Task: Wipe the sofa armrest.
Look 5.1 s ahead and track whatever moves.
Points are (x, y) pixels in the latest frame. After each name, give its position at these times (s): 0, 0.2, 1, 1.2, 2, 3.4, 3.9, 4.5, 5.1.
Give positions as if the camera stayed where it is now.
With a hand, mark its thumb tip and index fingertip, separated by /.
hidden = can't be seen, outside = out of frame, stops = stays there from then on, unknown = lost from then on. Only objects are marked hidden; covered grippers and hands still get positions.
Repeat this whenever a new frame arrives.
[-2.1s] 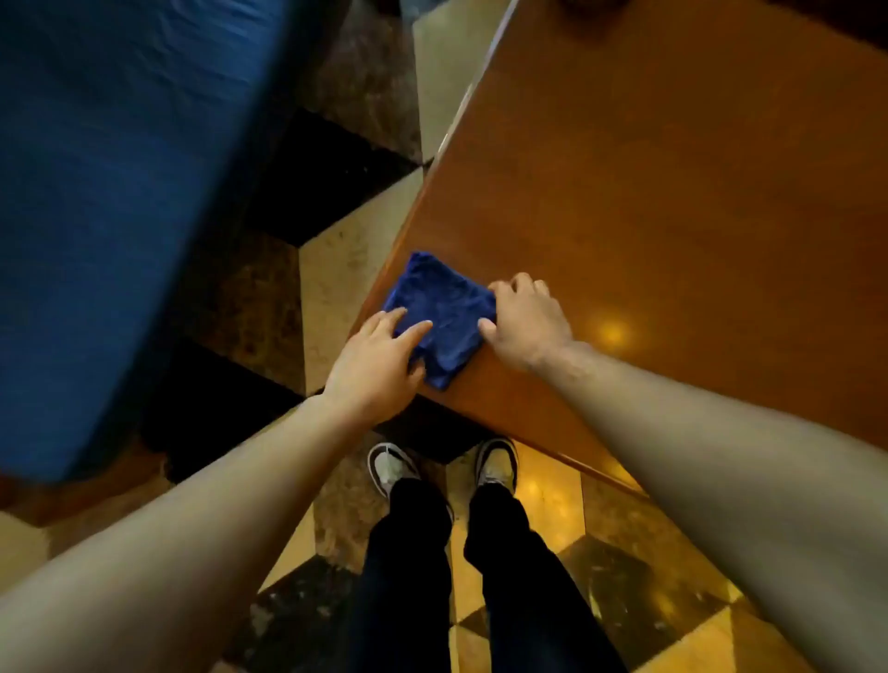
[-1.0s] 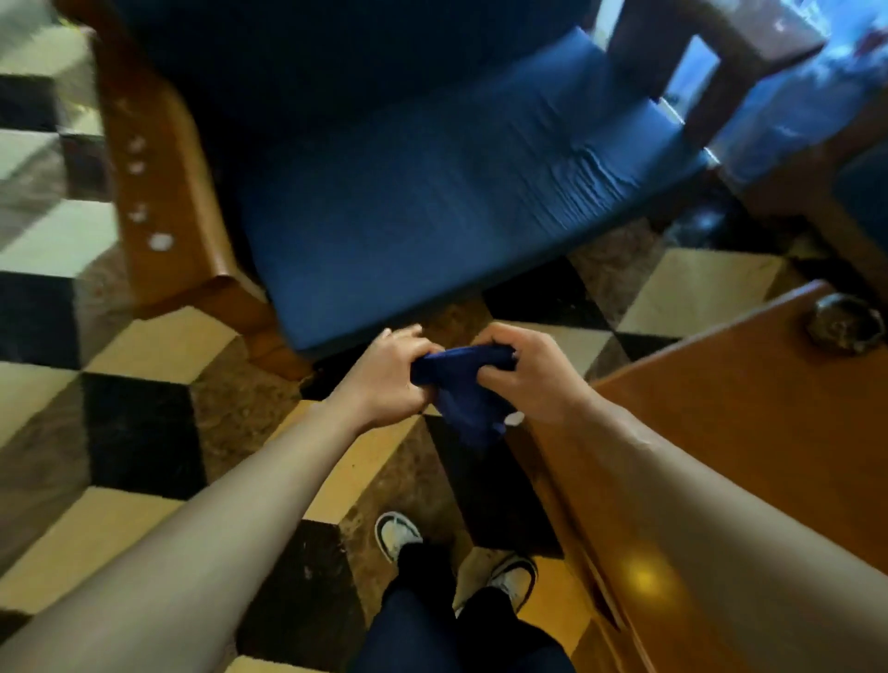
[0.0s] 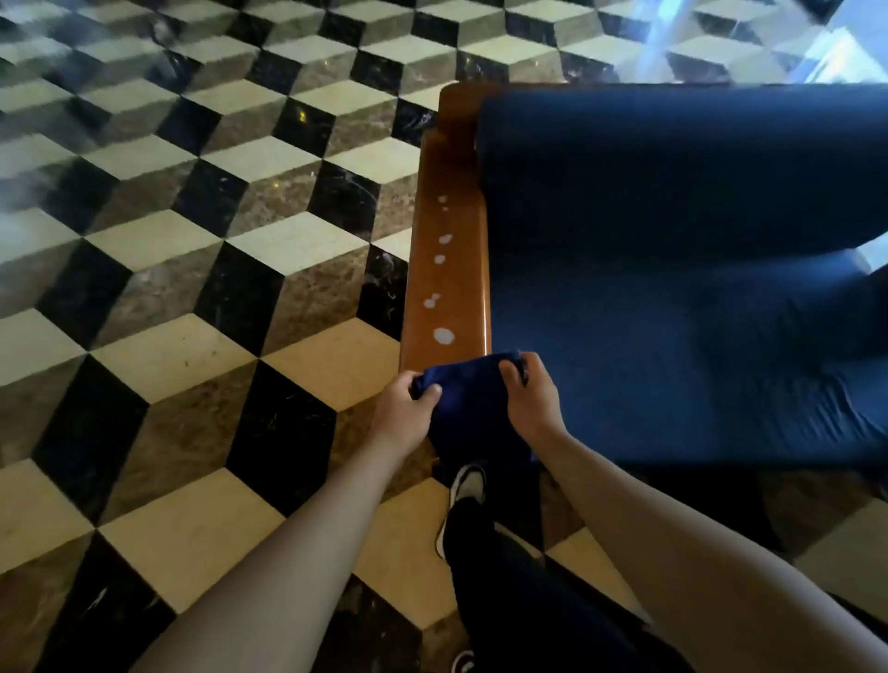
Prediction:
blue cloth rag: (469, 401) (472, 372) (480, 353) (478, 360) (420, 335) (424, 305) (458, 306) (463, 298) (430, 266)
left hand: (438, 380)/(438, 380) (446, 355)/(444, 356) (393, 333)/(401, 357) (389, 330)/(403, 358) (375, 323)/(396, 348) (378, 289)/(396, 311) (397, 271)/(408, 297) (408, 262)/(424, 275) (408, 221)/(423, 244)
right hand: (510, 358)/(504, 362) (504, 341)/(500, 344) (488, 326)/(479, 342) (479, 338)/(488, 340) (393, 361)/(403, 320) (393, 315)/(403, 285) (431, 308)/(477, 293) (436, 308)/(475, 286) (404, 279)/(432, 247)

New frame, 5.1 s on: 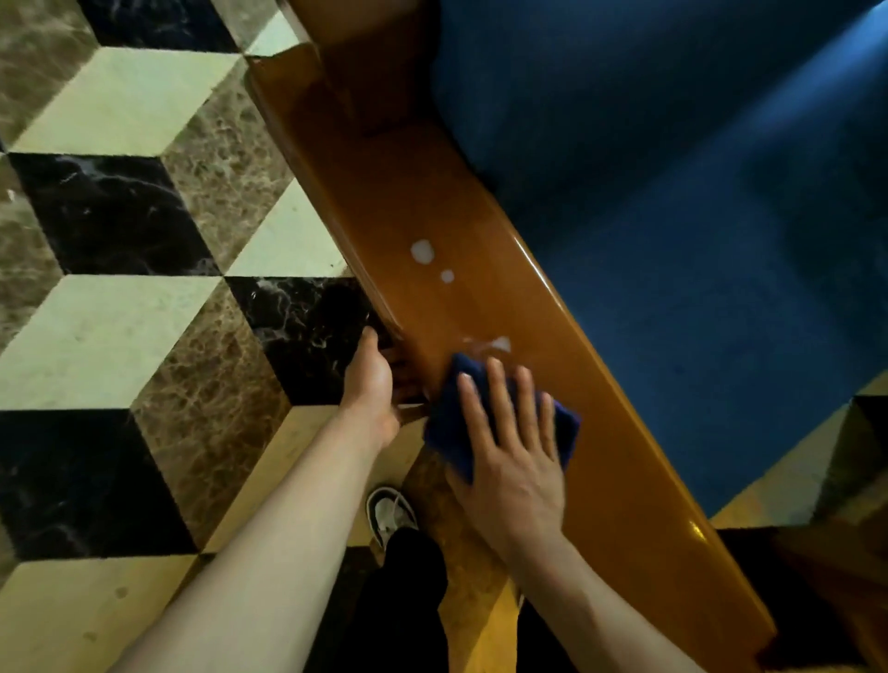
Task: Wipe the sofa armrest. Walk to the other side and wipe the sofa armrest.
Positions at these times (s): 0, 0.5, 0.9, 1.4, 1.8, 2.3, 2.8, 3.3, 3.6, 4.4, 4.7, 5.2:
blue cloth rag: (497, 420) (534, 287) (461, 342) (357, 212) (490, 241) (463, 270) (383, 217) (305, 126) (250, 20) outside outside outside
left hand: (367, 324)/(417, 345) (362, 303)/(407, 327) (347, 281)/(398, 304) (292, 207)/(346, 216) (311, 219)/(369, 246) (306, 189)/(346, 205) (262, 168)/(316, 208) (239, 90)/(286, 114) (184, 38)/(250, 90) outside outside outside
right hand: (450, 457)/(474, 377) (499, 244)/(533, 262) (393, 380)/(422, 295) (335, 240)/(323, 183) (445, 213)/(507, 241) (393, 277)/(440, 230) (339, 245)/(365, 179) (289, 144)/(291, 82) (221, 19)/(246, 36) outside outside outside

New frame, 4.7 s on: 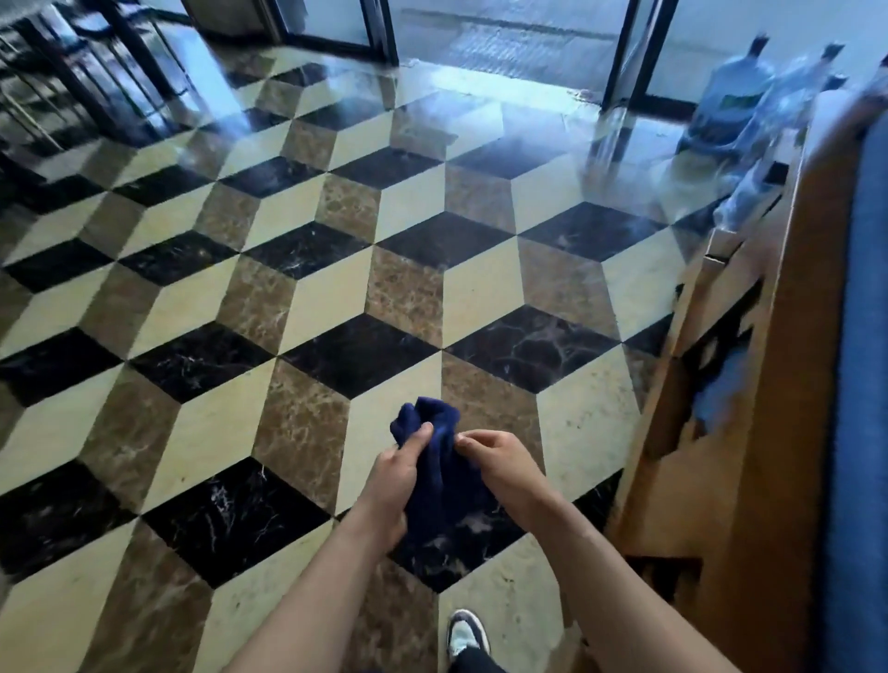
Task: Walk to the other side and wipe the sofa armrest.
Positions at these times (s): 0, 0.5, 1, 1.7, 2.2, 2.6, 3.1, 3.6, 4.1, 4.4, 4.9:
blue cloth rag: (437, 469) (486, 268) (622, 144) (749, 64) (826, 88) (831, 143) (832, 158) outside outside outside outside
left hand: (434, 410)/(445, 430) (474, 249)/(477, 261) (634, 105)/(622, 128) (737, 60)/(735, 65) (824, 87)/(817, 97) (819, 143)/(828, 141) (834, 151)/(826, 155) outside/(886, 172) outside outside outside
right hand: (456, 430)/(446, 442) (508, 258)/(510, 252) (645, 134)/(642, 146) (779, 54)/(786, 52) (841, 85)/(858, 88) (810, 128)/(831, 140) (827, 154)/(850, 162) outside outside outside outside

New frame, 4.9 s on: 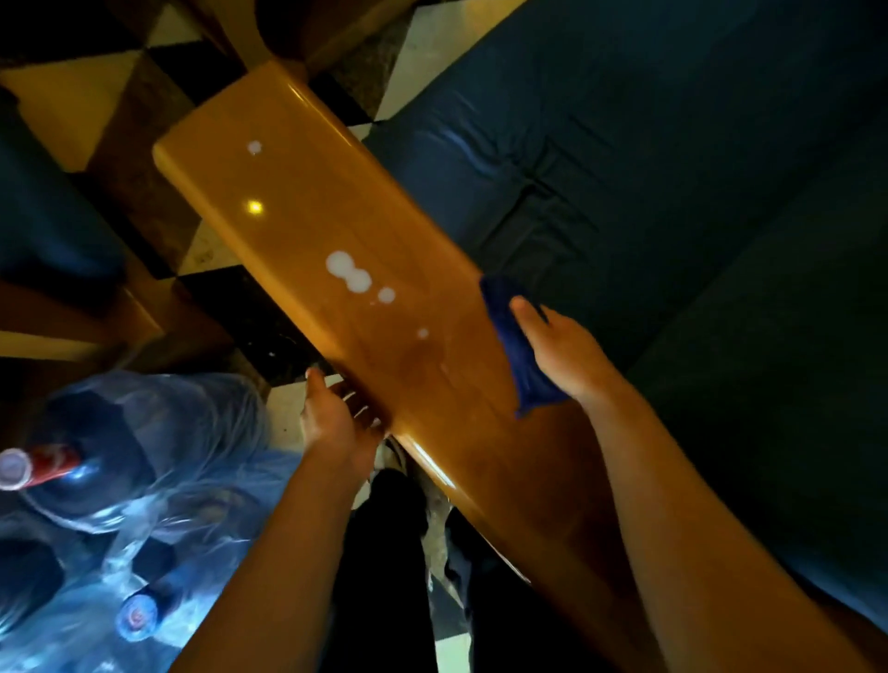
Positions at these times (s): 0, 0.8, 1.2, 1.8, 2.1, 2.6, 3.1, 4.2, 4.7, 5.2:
blue cloth rag: (524, 344) (403, 377) (468, 420) (477, 279) (430, 314) (431, 208) (280, 256) (367, 142) (204, 99) (403, 289)
left hand: (317, 364)/(361, 370) (287, 327)/(336, 327) (287, 336)/(339, 349) (260, 309)/(317, 313) (250, 288)/(303, 296) (238, 277)/(296, 287) (198, 260)/(255, 264) (164, 198)/(228, 214) (144, 200)/(212, 217) (211, 275)/(280, 295)
right hand: (511, 306)/(513, 319) (363, 410)/(347, 360) (408, 457)/(468, 381) (445, 229)/(455, 256) (369, 361)/(383, 289) (406, 170)/(408, 210) (254, 296)/(218, 248) (329, 132)/(366, 151) (208, 92)/(248, 107) (357, 328)/(389, 298)

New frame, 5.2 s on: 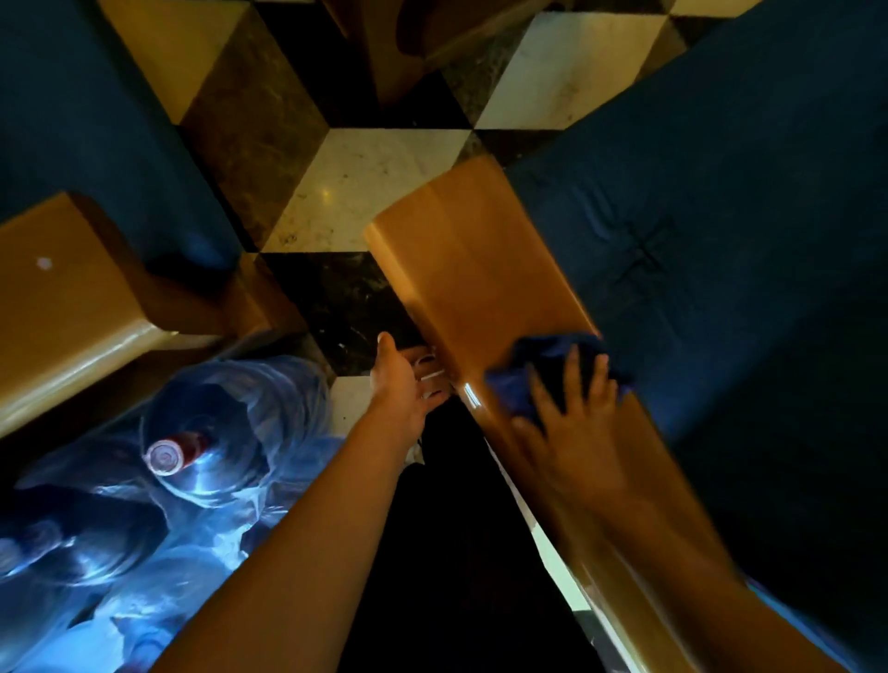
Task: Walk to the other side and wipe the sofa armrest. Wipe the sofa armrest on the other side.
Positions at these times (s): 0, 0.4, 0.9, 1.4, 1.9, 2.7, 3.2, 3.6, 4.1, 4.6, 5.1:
blue cloth rag: (555, 377) (470, 381) (470, 383) (25, 308) (23, 233) (22, 262) (78, 292) outside (57, 315) outside outside
left hand: (389, 331)/(437, 352) (378, 339)/(418, 353) (459, 366)/(471, 383) outside (15, 264)/(18, 277) (52, 412)/(98, 381) (94, 434)/(117, 385) (67, 488)/(107, 437) (46, 467)/(87, 414) outside/(13, 416) (5, 496)/(12, 430)
right hand: (516, 409)/(532, 374) (457, 424)/(440, 389) (476, 418)/(462, 375) (23, 218)/(23, 193) outside/(10, 191) outside/(8, 273) (129, 344)/(63, 343) (24, 458)/outside (113, 367)/(21, 355) outside outside

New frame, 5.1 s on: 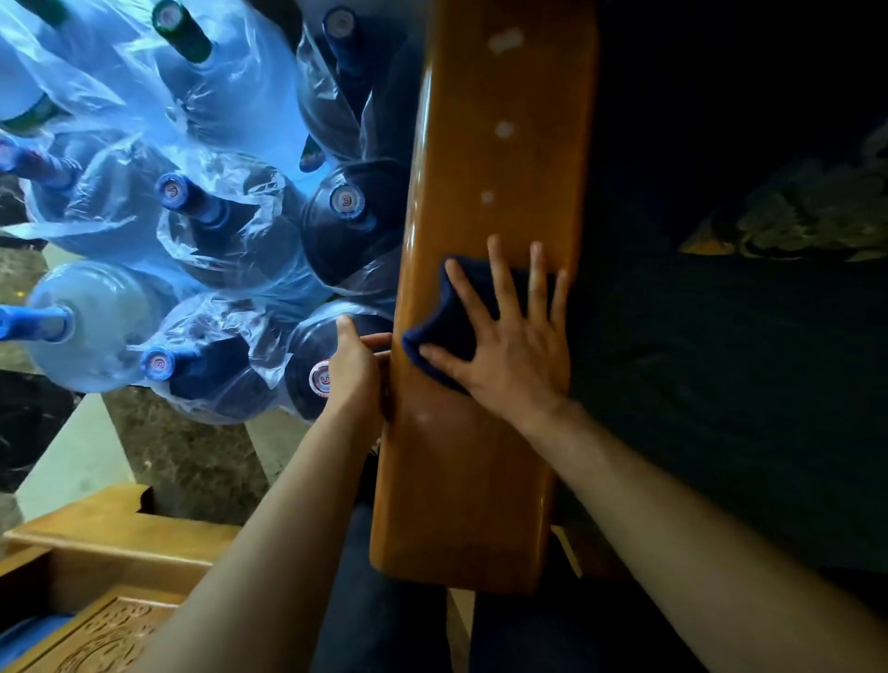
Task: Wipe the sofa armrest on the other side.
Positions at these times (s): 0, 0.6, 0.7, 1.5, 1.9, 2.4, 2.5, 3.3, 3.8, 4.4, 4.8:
blue cloth rag: (486, 319) (425, 313) (416, 238) (582, 164) (499, 146) (489, 109) (507, 41) outside (447, 109) (527, 13) (448, 156)
left hand: (346, 315)/(405, 342) (327, 309)/(381, 326) (329, 290)/(380, 308) (383, 164)/(426, 222) (380, 144)/(423, 201) (354, 105)/(407, 142) (363, 101)/(418, 140) (373, 77)/(436, 100) (364, 149)/(416, 186) (354, 225)/(411, 258) (343, 351)/(402, 372)
right hand: (421, 344)/(448, 259) (386, 356)/(402, 326) (375, 281)/(400, 265) (574, 108)/(603, 126) (438, 171)/(478, 89) (450, 124)/(449, 63) (475, 40)/outside outside (425, 126)/(420, 114) (512, 43)/outside (401, 184)/(413, 156)

